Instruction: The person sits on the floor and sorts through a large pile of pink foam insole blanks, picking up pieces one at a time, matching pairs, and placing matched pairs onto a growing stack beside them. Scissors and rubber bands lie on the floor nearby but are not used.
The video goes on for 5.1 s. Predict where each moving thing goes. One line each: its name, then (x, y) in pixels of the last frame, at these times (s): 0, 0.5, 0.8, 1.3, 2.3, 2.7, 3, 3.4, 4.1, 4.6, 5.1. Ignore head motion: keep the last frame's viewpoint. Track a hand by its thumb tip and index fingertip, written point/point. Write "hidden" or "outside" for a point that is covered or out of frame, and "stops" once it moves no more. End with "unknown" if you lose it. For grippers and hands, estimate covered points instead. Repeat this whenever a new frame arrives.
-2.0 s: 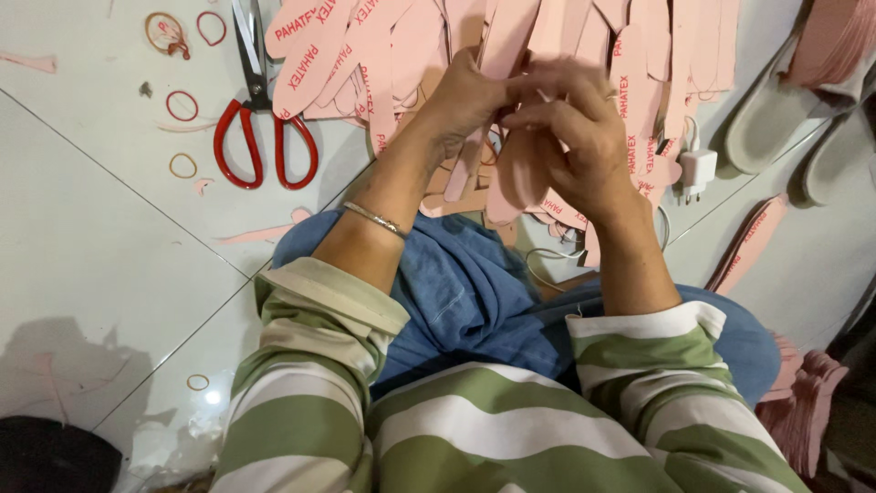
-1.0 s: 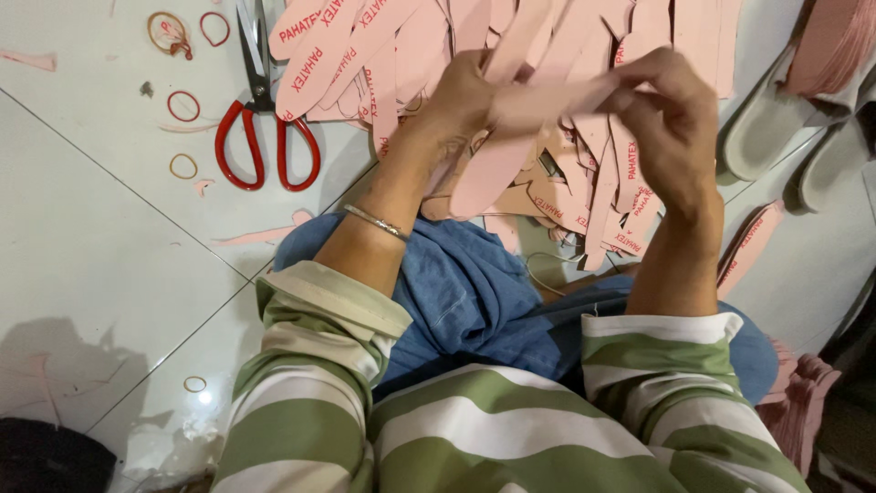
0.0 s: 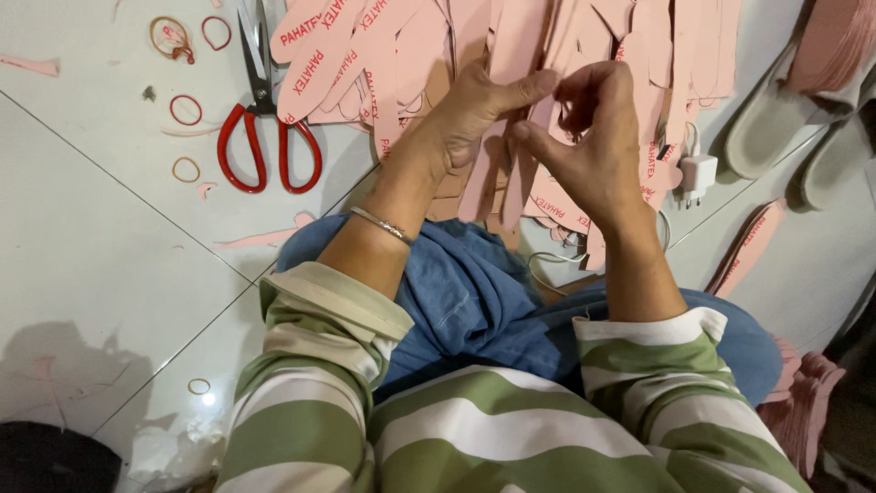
stack of pink insole blanks: (501, 99) (498, 96) (498, 96) (488, 81) (484, 60) (474, 58) (485, 67) (480, 62) (436, 36) (389, 33) (410, 38)
thin stack of pink insole blanks: (539, 103) (544, 96) (548, 99) (532, 94) (561, 75) (569, 68) (547, 81) (534, 79) (495, 45) (469, 36) (484, 47)
pink insole blank: hidden hidden hidden hidden hidden hidden hidden hidden hidden (554, 60) (581, 62)
left hand: (546, 82)/(548, 65) (540, 72)/(548, 71) (543, 74)/(555, 58) (539, 58)/(534, 45) (524, 63)/(514, 43) (514, 61)/(506, 54) (531, 73)/(524, 67) (522, 65)/(514, 57) (482, 19)/(475, 12) outside outside
right hand: (522, 128)/(575, 85) (532, 130)/(560, 67) (536, 141)/(564, 67) (541, 121)/(541, 88) (558, 97)/(566, 91) (562, 94)/(581, 80) (538, 99)/(537, 60) (564, 89)/(565, 63) (620, 110)/(661, 92) (572, 123)/(594, 97) (598, 103)/(609, 81)

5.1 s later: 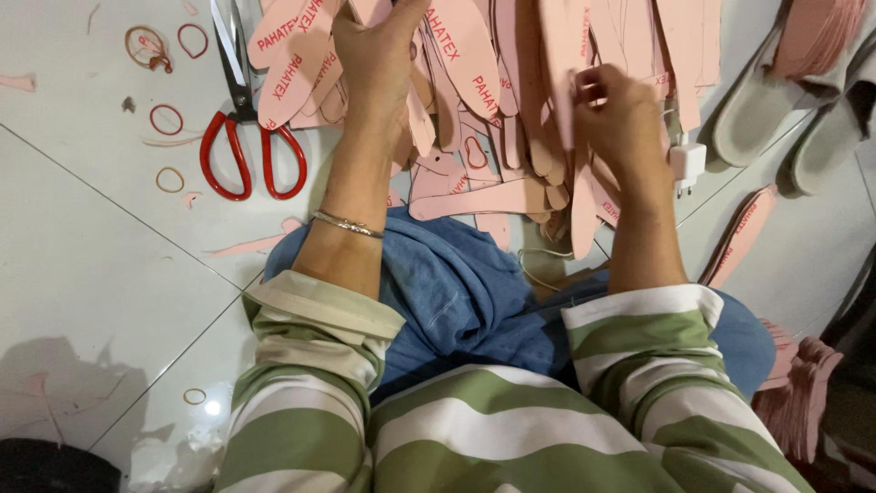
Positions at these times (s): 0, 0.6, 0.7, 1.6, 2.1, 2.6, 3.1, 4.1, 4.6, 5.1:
stack of pink insole blanks: (386, 38) (391, 44) (389, 42) (374, 36) (374, 39) (375, 39) (377, 38) (442, 49) (487, 111) (445, 44)
thin stack of pink insole blanks: (461, 44) (465, 47) (466, 46) (450, 36) (452, 38) (453, 38) (454, 38) (498, 67) (488, 160) (604, 33)
pink insole blank: (561, 55) (598, 50) (545, 68) hidden hidden hidden hidden hidden hidden hidden
pink insole blank: hidden (618, 120) (548, 125) (545, 128) (545, 128) hidden hidden hidden hidden hidden
pink insole blank: hidden hidden hidden (587, 37) (536, 39) (577, 26) hidden hidden hidden hidden
pink insole blank: hidden hidden hidden hidden hidden hidden hidden (681, 49) (529, 129) hidden
left hand: outside outside outside outside outside outside outside (489, 54)/(478, 38) (505, 142)/(501, 130) (492, 32)/(485, 12)
right hand: (580, 95)/(590, 72) (701, 48)/(703, 24) (668, 62)/(693, 6) (592, 77)/(579, 70) (554, 109)/(589, 81) (585, 114)/(622, 52) (532, 100)/(564, 76) (832, 62)/(831, 33) (546, 130)/(550, 108) (596, 66)/(595, 76)

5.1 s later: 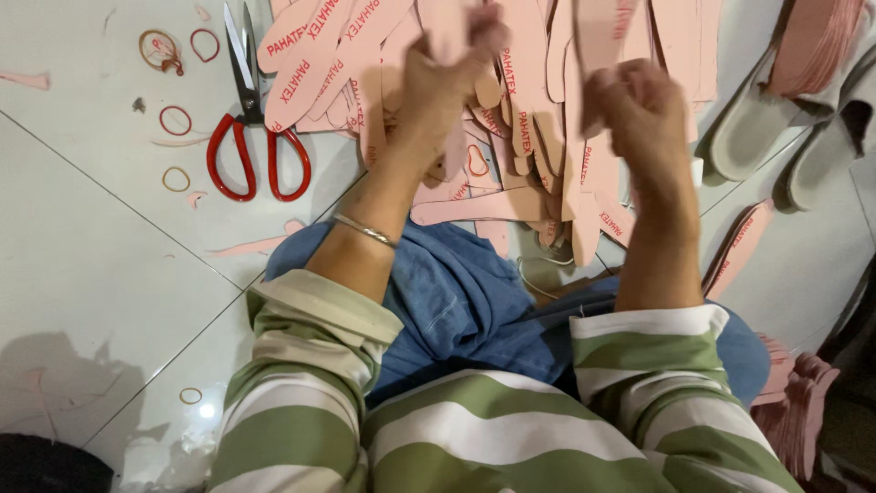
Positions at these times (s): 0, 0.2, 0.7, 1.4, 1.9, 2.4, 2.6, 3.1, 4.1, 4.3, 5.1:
stack of pink insole blanks: (449, 55) (462, 63) (441, 64) (420, 60) (426, 58) (439, 68) (441, 67) (436, 63) (440, 67) (437, 68) (455, 67)
thin stack of pink insole blanks: (602, 48) (539, 63) (504, 71) (493, 63) (493, 62) (492, 67) (498, 70) (499, 66) (503, 73) (502, 70) (528, 78)
pink insole blank: hidden hidden hidden (578, 60) (564, 62) (496, 54) (512, 56) (570, 65) (525, 67) (520, 68) hidden
left hand: (495, 44)/(488, 25) (513, 58)/(509, 44) (482, 44)/(477, 43) (456, 24)/(453, 21) (467, 33)/(463, 31) (480, 45)/(481, 37) (480, 37)/(481, 39) (476, 34)/(473, 34) (483, 35)/(476, 49) (480, 35)/(476, 50) (499, 54)/(493, 54)
right hand: (594, 80)/(594, 89) (542, 96)/(543, 116) (719, 78)/(711, 64) (555, 114)/(591, 92) (554, 114)/(586, 100) (497, 115)/(528, 99) (501, 105)/(539, 84) (582, 71)/(576, 58) (546, 99)/(546, 42) (547, 105)/(538, 45) (527, 98)/(519, 66)

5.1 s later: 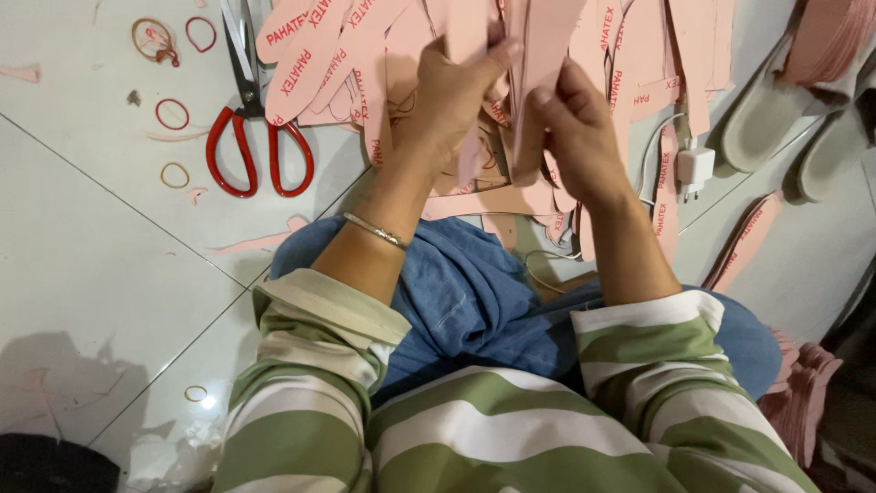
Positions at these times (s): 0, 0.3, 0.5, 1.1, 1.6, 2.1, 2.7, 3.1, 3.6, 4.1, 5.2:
stack of pink insole blanks: (465, 58) (448, 55) (441, 54) (441, 58) (439, 57) (438, 55) (439, 55) (437, 56) (438, 58) (435, 57) (302, 37)
thin stack of pink insole blanks: (542, 68) (576, 54) (564, 52) (506, 65) (510, 65) (510, 64) (509, 64) (507, 65) (507, 63) (505, 62) (415, 17)
pink insole blank: hidden hidden hidden (636, 68) (685, 45) (658, 65) (658, 91) (650, 92) (574, 79) (574, 79) hidden
bunch of loose pink insole blanks: hidden hidden hidden hidden hidden hidden hidden hidden (599, 130) (650, 112) (676, 79)
left hand: (512, 44)/(505, 43) (493, 35)/(490, 18) (484, 27)/(474, 12) (491, 27)/(481, 21) (488, 26)/(477, 37) stops
right hand: (541, 90)/(533, 55) (557, 77)/(576, 45) (555, 79)/(587, 33) (604, 110)/(644, 78) (674, 72)/(672, 51) (647, 69)/(652, 60) (695, 56)/outside (693, 58)/(707, 6) (597, 150)/(632, 114) (649, 112)/(667, 104) (658, 107)/(674, 62)

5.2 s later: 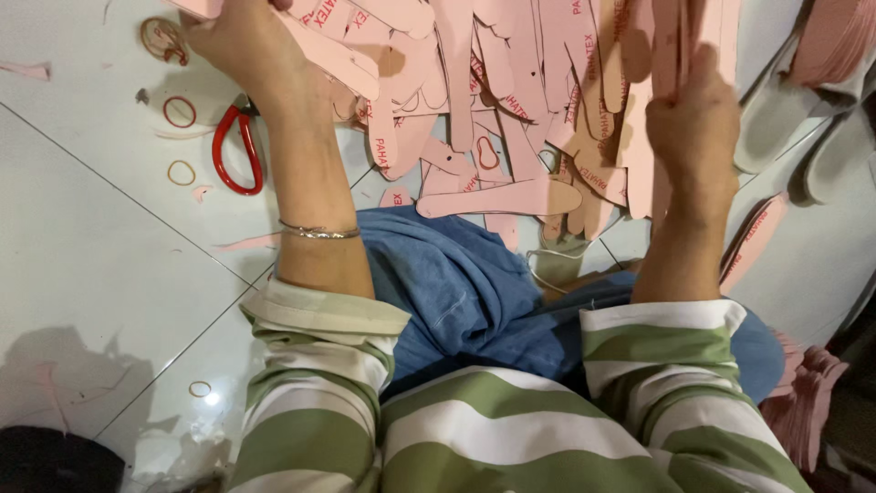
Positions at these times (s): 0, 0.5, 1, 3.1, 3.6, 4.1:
stack of pink insole blanks: (301, 33) (223, 21) (217, 12) hidden outside (382, 341)
thin stack of pink insole blanks: (415, 12) outside outside hidden outside (436, 293)
bunch of loose pink insole blanks: (677, 75) (592, 62) (592, 62) hidden hidden hidden
right hand: (660, 103)/(676, 58) (481, 119)/outside (496, 102)/(492, 21) (648, 187)/(650, 172) (628, 224)/(636, 203) (587, 228)/(592, 204)

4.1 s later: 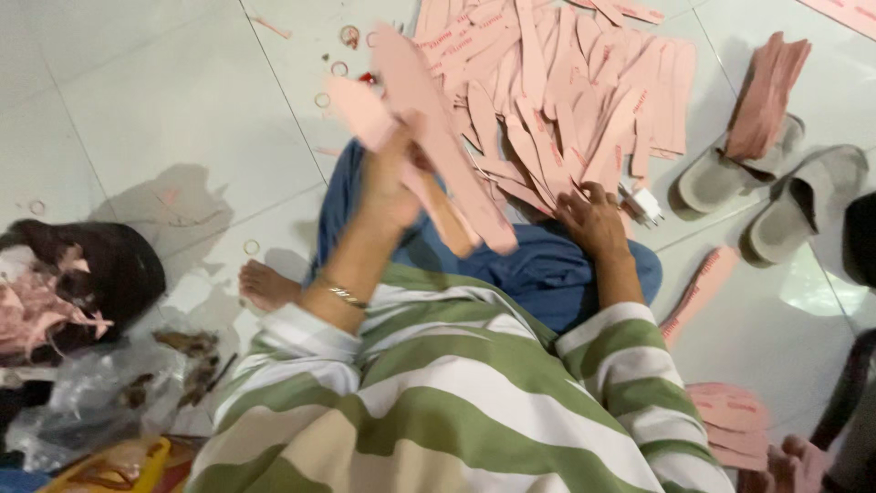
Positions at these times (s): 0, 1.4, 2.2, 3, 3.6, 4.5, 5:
stack of pink insole blanks: (400, 162) (427, 147) (422, 142) (475, 193) (467, 187) (467, 186) (475, 203)
thin stack of pink insole blanks: (441, 137) (458, 130) (454, 129) (513, 193) (505, 191) (504, 193) (567, 221)
pink insole blank: hidden hidden hidden (554, 193) (565, 200) (552, 193) (539, 175)
left hand: (415, 125)/(416, 127) (448, 120)/(443, 126) (442, 115)/(436, 121) (505, 184)/(500, 189) (498, 180)/(496, 180) (497, 178)/(496, 179) (498, 191)/(501, 191)
right hand: (557, 212)/(564, 196) (479, 116)/(475, 90) (502, 143)/(518, 141) (555, 245)/(557, 236) (563, 244)/(573, 218) (562, 232)/(593, 199) (554, 246)/(562, 233)

